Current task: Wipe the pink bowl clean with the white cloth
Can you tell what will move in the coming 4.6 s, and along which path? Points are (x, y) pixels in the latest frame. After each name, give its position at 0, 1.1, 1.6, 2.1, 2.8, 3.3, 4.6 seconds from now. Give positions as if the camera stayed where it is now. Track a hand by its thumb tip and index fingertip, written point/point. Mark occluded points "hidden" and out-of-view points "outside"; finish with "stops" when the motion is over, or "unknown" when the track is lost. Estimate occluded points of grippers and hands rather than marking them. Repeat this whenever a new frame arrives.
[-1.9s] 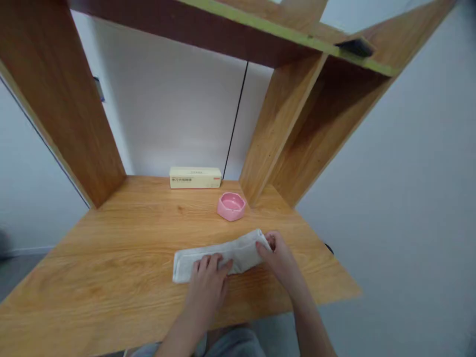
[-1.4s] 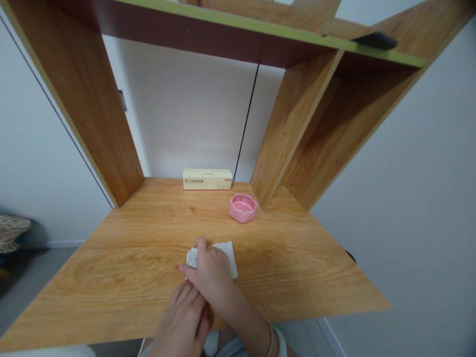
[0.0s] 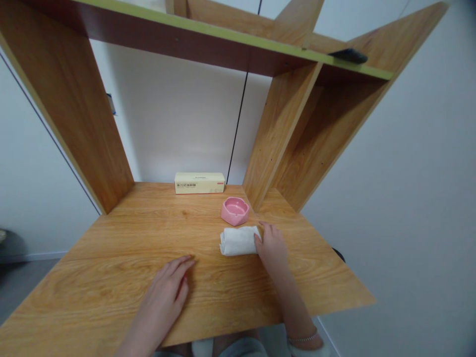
pink bowl: (235, 211) (235, 211) (235, 211) (233, 211) (163, 206) (153, 209) (153, 209)
white cloth: (240, 241) (242, 242) (242, 242) (242, 242) (242, 242) (242, 242) (140, 250)
left hand: (182, 280)/(195, 264) (179, 270)/(187, 254) (180, 270)/(187, 254) (165, 276)/(174, 263) (165, 272)/(171, 258) (164, 272)/(171, 258) (98, 285)/(104, 282)
right hand: (258, 234)/(259, 224) (201, 277)/(191, 258) (212, 260)/(203, 243) (238, 223)/(237, 219) (162, 218)/(162, 215) (171, 224)/(163, 219) (122, 273)/(125, 261)

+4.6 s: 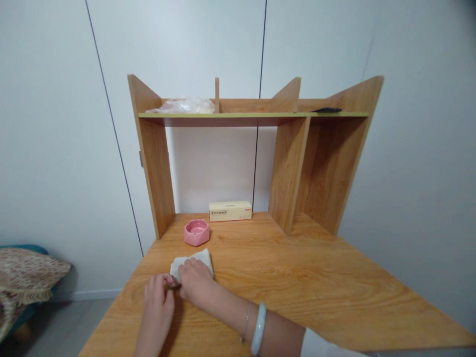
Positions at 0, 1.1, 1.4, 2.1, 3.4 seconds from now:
pink bowl: (197, 232) (197, 231) (196, 231) (225, 231) (238, 244)
left hand: (168, 288)/(171, 287) (199, 299)/(202, 304) (200, 297)/(202, 301) stops
right hand: (179, 285)/(180, 276) (199, 240)/(195, 230) (199, 238)/(193, 233) (225, 235)/(226, 235) (187, 249)/(191, 251)

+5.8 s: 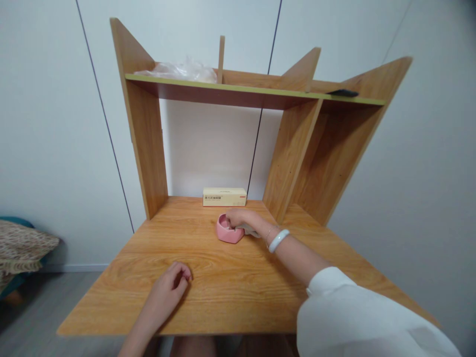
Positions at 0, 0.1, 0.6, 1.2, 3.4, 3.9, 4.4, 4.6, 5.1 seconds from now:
left hand: (187, 280)/(189, 283) (187, 279)/(189, 282) (222, 250)/(213, 228) (235, 238)/(226, 218) stops

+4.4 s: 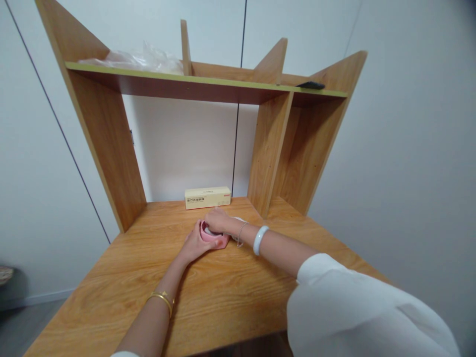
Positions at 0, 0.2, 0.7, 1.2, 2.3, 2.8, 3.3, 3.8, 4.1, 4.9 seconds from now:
pink bowl: (213, 235) (214, 234) (214, 236) (213, 233) (213, 234) (214, 235) (214, 234) (214, 232) (212, 231) (231, 205)
white cloth: (234, 226) (232, 233) (232, 233) (233, 223) (232, 232) (231, 222) (235, 224) (241, 226) (234, 250) (232, 262)
left hand: (219, 243)/(209, 222) (219, 243)/(209, 222) (219, 243)/(209, 222) (220, 242)/(210, 222) (219, 243)/(208, 223) (219, 243)/(207, 221) (220, 243)/(206, 222) (219, 242)/(203, 221) (218, 242)/(203, 220) (206, 227)/(199, 217)

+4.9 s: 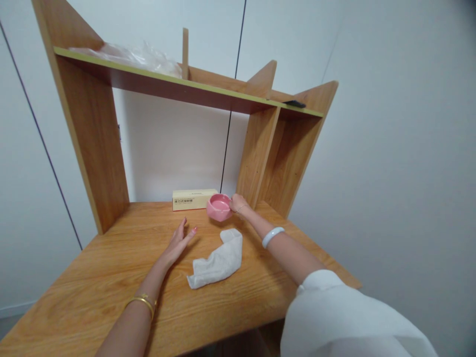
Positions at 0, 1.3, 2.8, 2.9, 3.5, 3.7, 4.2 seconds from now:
pink bowl: (219, 207) (242, 221) stops
white cloth: (219, 261) (219, 261) (179, 206) (177, 203) (195, 229) (195, 229) (171, 236)
left hand: (194, 229)/(187, 219) (199, 234)/(194, 225) (160, 223)/(168, 222) (147, 226)/(155, 220) (197, 236)/(202, 231) (204, 243)/(206, 236) (149, 227)/(155, 221)
right hand: (228, 207)/(229, 207) (250, 213)/(249, 217) (190, 193)/(191, 191) (189, 192)/(190, 189) (213, 220)/(214, 221) (212, 221)/(215, 216) (172, 242)/(172, 238)

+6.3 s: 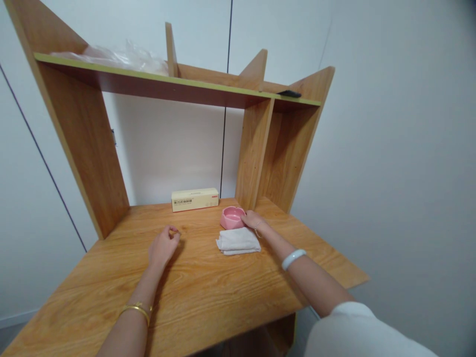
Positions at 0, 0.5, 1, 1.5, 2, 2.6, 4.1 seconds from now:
pink bowl: (234, 218) (233, 218) (233, 218) (233, 218) (233, 218) (233, 218) (146, 227)
left hand: (176, 234)/(177, 234) (178, 234)/(179, 235) (180, 238)/(184, 238) (188, 241)/(193, 239) (200, 250)/(209, 242) (203, 255)/(208, 258) (213, 263)/(218, 252)
right hand: (241, 216)/(241, 217) (250, 252)/(242, 241) (239, 272)/(230, 253) (237, 265)/(225, 251) (218, 286)/(212, 264) (221, 269)/(214, 261) (144, 232)/(149, 222)

